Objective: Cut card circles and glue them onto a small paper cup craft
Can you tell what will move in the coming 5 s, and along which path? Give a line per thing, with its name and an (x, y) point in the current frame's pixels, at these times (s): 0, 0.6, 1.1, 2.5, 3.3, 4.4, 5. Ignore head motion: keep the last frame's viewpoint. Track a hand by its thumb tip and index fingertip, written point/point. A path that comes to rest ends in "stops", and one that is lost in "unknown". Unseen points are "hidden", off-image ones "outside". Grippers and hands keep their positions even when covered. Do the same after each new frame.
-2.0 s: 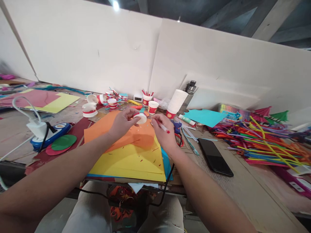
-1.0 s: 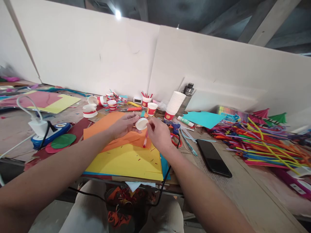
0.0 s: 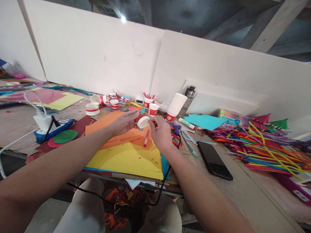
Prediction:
white paper cup base: (143, 122) (144, 123) (145, 127) (141, 114) (136, 109) (135, 105) (137, 106)
yellow-handled scissors: hidden hidden hidden (161, 135) (169, 118) (152, 133) (152, 132)
orange round craft with blue strips: (140, 116) (135, 126) (134, 131) stops
left hand: (141, 112)/(143, 116) (141, 120)/(142, 123) (137, 116)/(133, 121) (136, 109)/(143, 113) (131, 103)/(136, 106) (130, 98)/(134, 103) (132, 101)/(134, 105)
right hand: (151, 121)/(150, 125) (151, 120)/(148, 123) (149, 121)/(146, 125) (166, 139)/(165, 134) (166, 126)/(169, 111) (144, 134)/(145, 137) (143, 133)/(150, 142)

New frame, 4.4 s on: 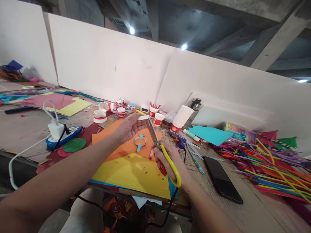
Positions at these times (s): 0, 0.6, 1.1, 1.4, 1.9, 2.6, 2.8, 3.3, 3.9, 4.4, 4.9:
right hand: (152, 149)/(152, 151) (152, 149)/(157, 158) (150, 151)/(157, 157) (151, 150)/(158, 158) (152, 148)/(158, 158) (149, 151)/(156, 156) (148, 150)/(156, 156) (148, 148)/(156, 157) (148, 150)/(156, 157) (150, 151)/(155, 155) (152, 148)/(159, 159)

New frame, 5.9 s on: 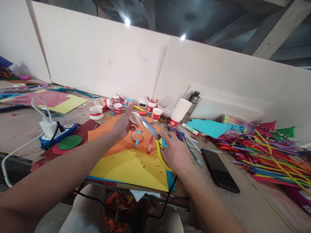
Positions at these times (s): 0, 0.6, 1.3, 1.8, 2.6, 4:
white paper cup base: (135, 118) (134, 119) (138, 119) (137, 120) (138, 122) (135, 124)
left hand: (132, 103)/(137, 119) (135, 104)/(137, 121) (145, 115)/(141, 119) (145, 119)/(140, 121) (145, 122)/(142, 123) (142, 123)/(137, 125)

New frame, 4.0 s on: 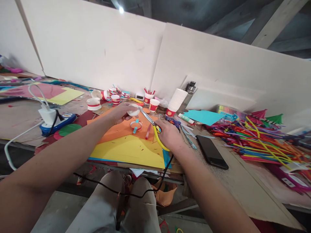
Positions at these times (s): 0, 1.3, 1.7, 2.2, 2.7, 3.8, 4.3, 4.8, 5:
white paper cup base: (133, 111) (131, 111) (132, 113) (131, 112) (131, 112) (147, 114) (149, 121) (150, 125) (151, 127)
yellow-handled scissors: (154, 126) (153, 124) (153, 125) (152, 126) (153, 126) (160, 119) (160, 120) stops
left hand: (139, 109)/(135, 112) (137, 108)/(135, 110) (138, 108)/(136, 111) (137, 109)/(135, 112) (137, 109)/(135, 113) (147, 116)/(144, 111) (152, 126)/(148, 121) (152, 134)/(153, 126) (153, 134)/(157, 127)
right hand: (156, 130)/(153, 124) (155, 129)/(153, 123) (155, 130)/(153, 124) (155, 129)/(153, 126) (156, 129)/(153, 126) (149, 123)/(153, 117) (151, 126)/(154, 120) (155, 127)/(153, 119) (156, 125)/(154, 119)

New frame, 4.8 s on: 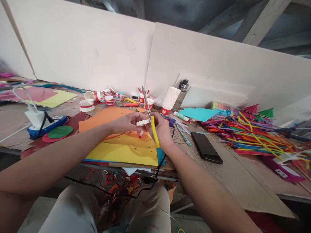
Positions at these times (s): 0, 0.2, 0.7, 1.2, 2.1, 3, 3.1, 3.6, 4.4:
white paper cup base: (143, 122) (143, 124) (136, 113) (125, 99) (129, 102) stops
yellow-handled scissors: (151, 118) (151, 118) (156, 115) (151, 122) (147, 125) stops
left hand: (144, 131)/(146, 124) (144, 131)/(149, 124) (134, 118)/(142, 109) (125, 104)/(131, 96) (128, 107)/(135, 100) (126, 107)/(133, 99) (125, 106)/(133, 99) (125, 108)/(134, 101) (125, 108)/(135, 101)
right hand: (147, 125)/(146, 117) (148, 123)/(146, 117) (148, 122)/(149, 113) (142, 124)/(149, 130) (139, 126)/(147, 134) (136, 129)/(145, 134) (137, 129)/(146, 135) (138, 124)/(147, 136) (139, 124)/(148, 135)

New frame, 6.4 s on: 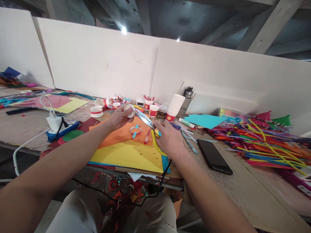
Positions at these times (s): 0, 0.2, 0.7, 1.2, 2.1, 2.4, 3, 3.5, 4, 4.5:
white paper cup base: (130, 111) (131, 112) (132, 113) (133, 114) (134, 115) (134, 115) (135, 117) (136, 120) (140, 127) (140, 121)
yellow-handled scissors: (153, 128) (153, 128) (153, 128) (153, 129) (153, 129) (153, 129) (156, 127) (156, 134) hidden hidden
left hand: (134, 109)/(131, 113) (135, 109)/(133, 113) (140, 112)/(138, 115) (141, 114)/(138, 115) (141, 115)/(139, 116) (141, 115)/(138, 116) (140, 115)/(138, 117) (143, 118)/(141, 121) (147, 126)/(145, 130) (142, 123)/(143, 120)
right hand: (155, 132)/(154, 124) (156, 132)/(154, 124) (156, 133)/(154, 126) (156, 132)/(154, 126) (156, 133)/(154, 129) (155, 133)/(153, 130) (154, 129)/(154, 125) (158, 137)/(161, 133) (149, 127)/(148, 128) (142, 133)/(145, 136)

